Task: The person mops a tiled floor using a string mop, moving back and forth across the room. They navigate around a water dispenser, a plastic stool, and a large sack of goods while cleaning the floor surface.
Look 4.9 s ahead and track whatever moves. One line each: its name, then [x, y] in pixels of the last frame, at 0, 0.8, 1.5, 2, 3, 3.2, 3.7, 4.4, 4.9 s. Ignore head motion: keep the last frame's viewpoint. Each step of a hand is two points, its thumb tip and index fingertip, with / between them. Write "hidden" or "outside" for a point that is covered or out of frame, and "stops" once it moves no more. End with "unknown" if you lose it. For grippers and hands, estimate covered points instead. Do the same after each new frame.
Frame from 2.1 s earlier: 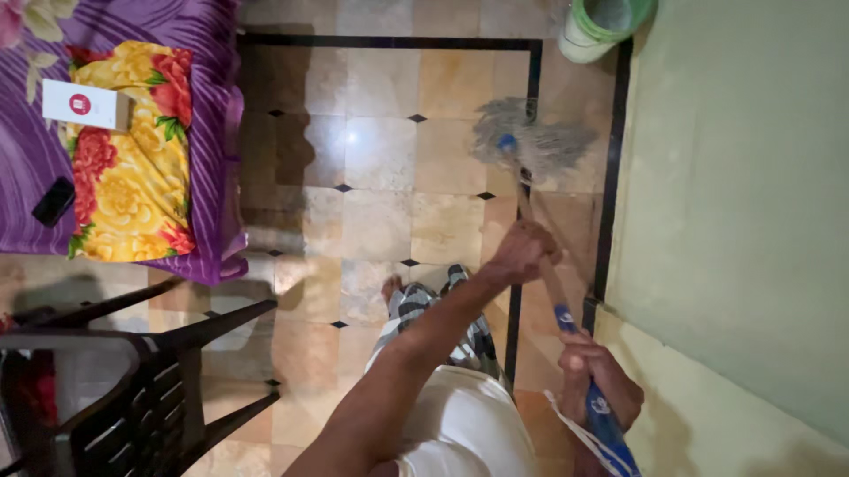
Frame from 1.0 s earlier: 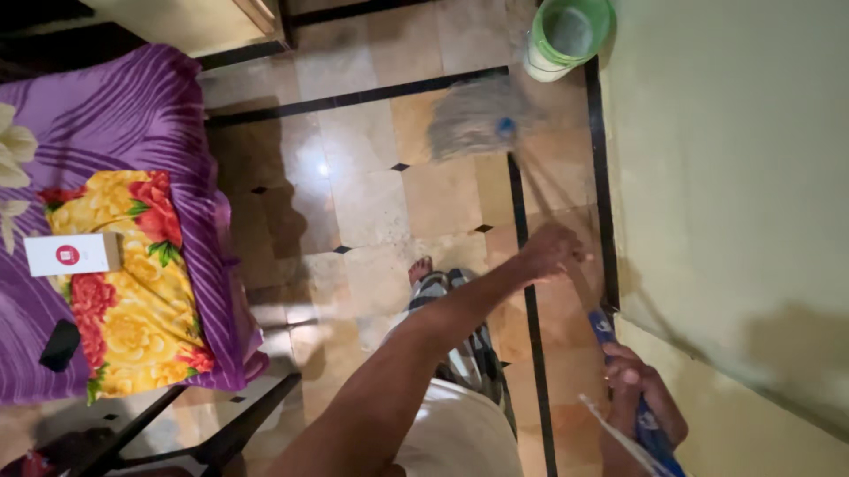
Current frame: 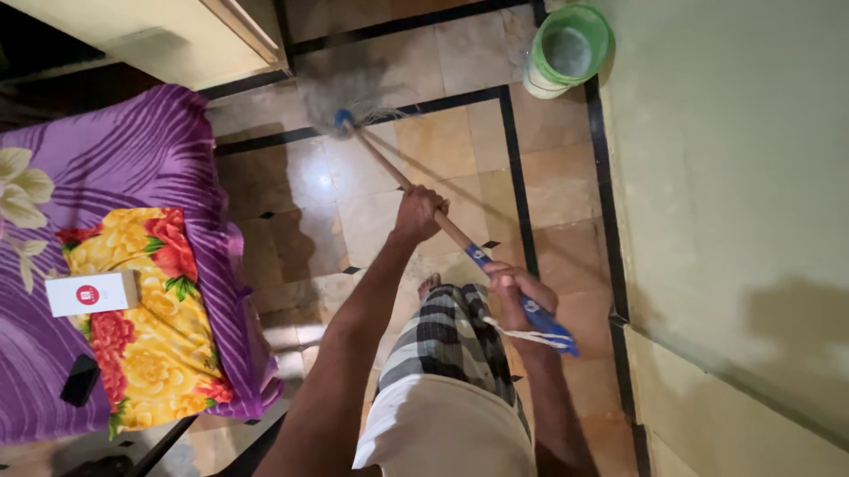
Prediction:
string mop with wooden handle: [395, 175] [599, 259] [462, 293] [559, 321] [575, 400] [609, 422] outside outside outside
left hand: [445, 206]/[437, 212] [607, 304]/[596, 299] [500, 305]/[496, 305] [596, 343]/[597, 332] [579, 427]/[574, 425] [590, 453]/[591, 452] outside outside outside
right hand: [504, 277]/[494, 279] [651, 403]/[639, 411] [609, 405]/[598, 410] outside outside outside outside outside outside

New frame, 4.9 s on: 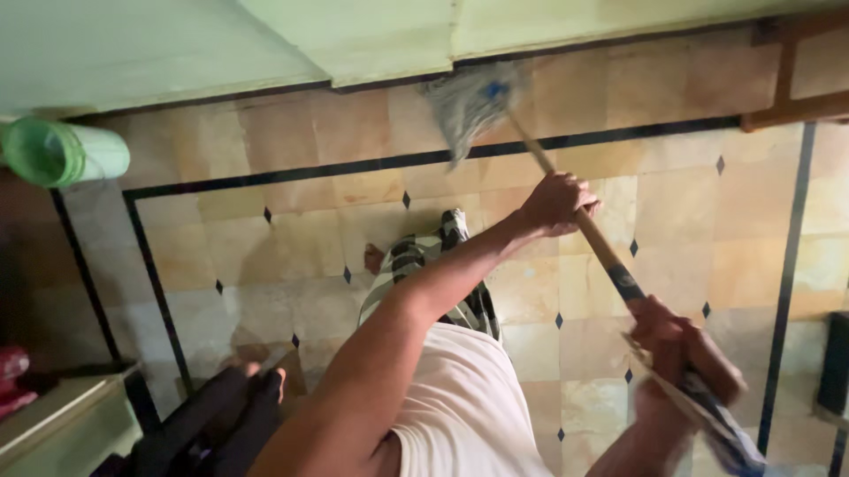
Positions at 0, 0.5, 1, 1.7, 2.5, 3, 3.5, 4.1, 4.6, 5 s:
string mop with wooden handle: [543, 159] [533, 212] [515, 210] [597, 212] [663, 169] [683, 247] [591, 253] [638, 288] [724, 354] [726, 250]
left hand: [594, 209]/[581, 213] [581, 262]/[564, 264] [567, 262]/[560, 264] [624, 274]/[607, 265] [646, 227]/[638, 217] [654, 302]/[644, 287] [589, 316]/[565, 303] [611, 344]/[593, 335] [640, 380]/[633, 366] [661, 279]/[649, 270]
right hand: [671, 320]/[652, 334] [712, 381]/[676, 383] [742, 400]/[694, 408] [771, 404]/[731, 397] [707, 332]/[683, 338] [719, 370]/[691, 390] [738, 474]/[701, 456] outside outside [733, 408]/[705, 410]

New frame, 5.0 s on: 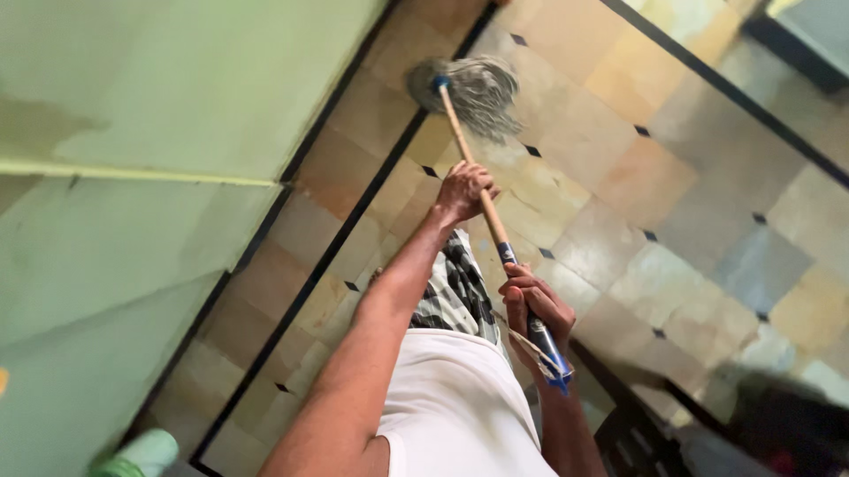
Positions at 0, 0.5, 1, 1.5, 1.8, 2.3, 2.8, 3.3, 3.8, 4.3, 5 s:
string mop with wooden handle: [464, 150] [310, 242] [282, 222] [436, 153] [538, 103] [621, 3] [463, 10] [374, 102] [383, 45] [332, 169] [487, 114]
left hand: [498, 188]/[486, 190] [390, 226]/[385, 239] [376, 203]/[376, 215] [501, 188]/[491, 190] [561, 160]/[550, 161] [617, 86]/[601, 90] [506, 73]/[492, 87] [451, 122]/[440, 137] [460, 83]/[457, 90] [409, 155]/[407, 167] [556, 157]/[547, 161]
right hand: [512, 279]/[508, 295] [424, 264]/[430, 281] [344, 279]/[353, 297] [440, 277]/[442, 294] [528, 212]/[530, 225] [696, 77]/[685, 105] [609, 48]/[594, 77] [554, 31]/[539, 60] [504, 53]/[503, 91] [475, 122]/[476, 151] [608, 182]/[593, 208]

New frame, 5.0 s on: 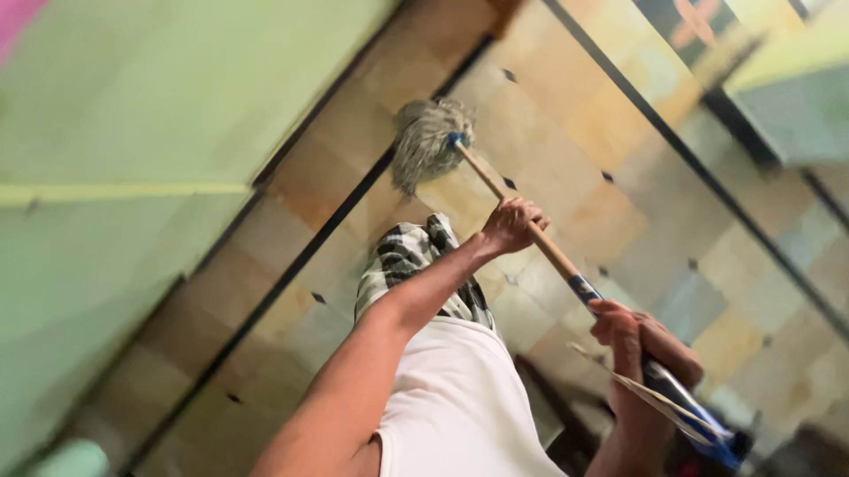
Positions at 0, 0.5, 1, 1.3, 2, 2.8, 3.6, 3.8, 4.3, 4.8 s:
string mop with wooden handle: [494, 187] [603, 210] [692, 79] [702, 95] [807, 31] outside outside outside outside outside
left hand: [545, 220]/[535, 222] [588, 264]/[573, 258] [642, 140]/[634, 133] [676, 159]/[655, 163] [737, 115]/[727, 110] [795, 107]/[770, 107] outside outside outside/[836, 50] outside
right hand: [621, 309]/[602, 325] [636, 327]/[619, 333] [736, 183]/[729, 190] outside outside outside outside outside outside outside

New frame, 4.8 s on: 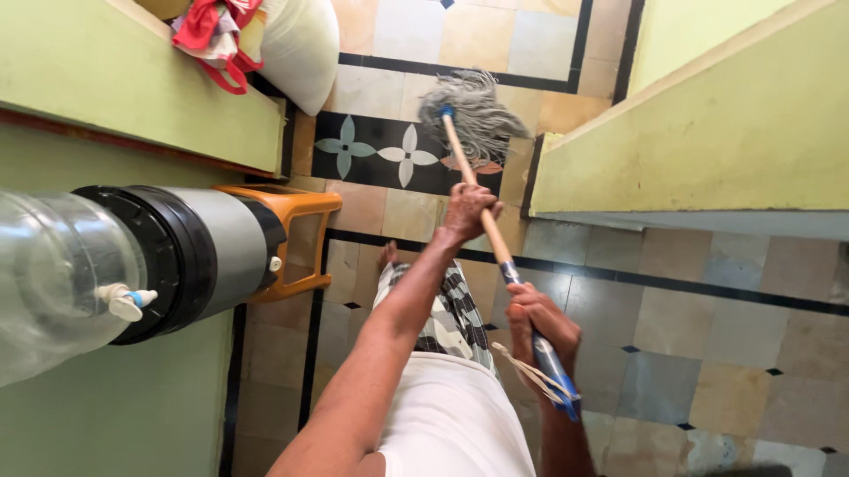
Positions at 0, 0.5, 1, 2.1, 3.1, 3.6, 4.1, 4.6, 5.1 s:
string mop with wooden handle: [467, 172] [397, 123] [538, 93] outside outside outside outside outside outside
left hand: [501, 206]/[491, 213] [450, 163]/[440, 176] [565, 173]/[553, 171] [479, 57]/[467, 68] outside/[540, 16] outside outside outside outside
right hand: [511, 300]/[512, 312] [501, 215]/[492, 228] [536, 165]/[531, 180] [522, 21]/[514, 41] outside outside outside outside outside

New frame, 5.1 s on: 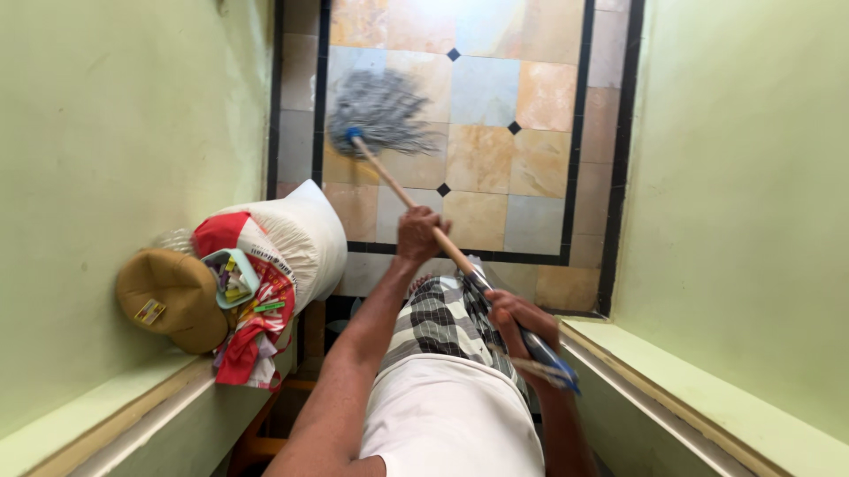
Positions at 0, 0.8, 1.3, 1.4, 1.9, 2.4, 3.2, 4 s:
string mop with wooden handle: [402, 195] [520, 144] [623, 142] [610, 129] [450, 87] [394, 92] [610, 86] [370, 63]
left hand: [451, 223]/[437, 230] [545, 188]/[538, 193] [629, 204]/[616, 204] [622, 189]/[606, 191] [476, 131]/[468, 136] [450, 131]/[443, 142] [628, 170]/[613, 169] [425, 112]/[411, 125]
right hand: [497, 309]/[496, 326] [616, 263]/[604, 271] [671, 243]/[666, 256] [667, 230]/[664, 247] [540, 172]/[545, 182] [548, 116]/[535, 125] [666, 103]/[657, 124] [506, 88]/[500, 105]

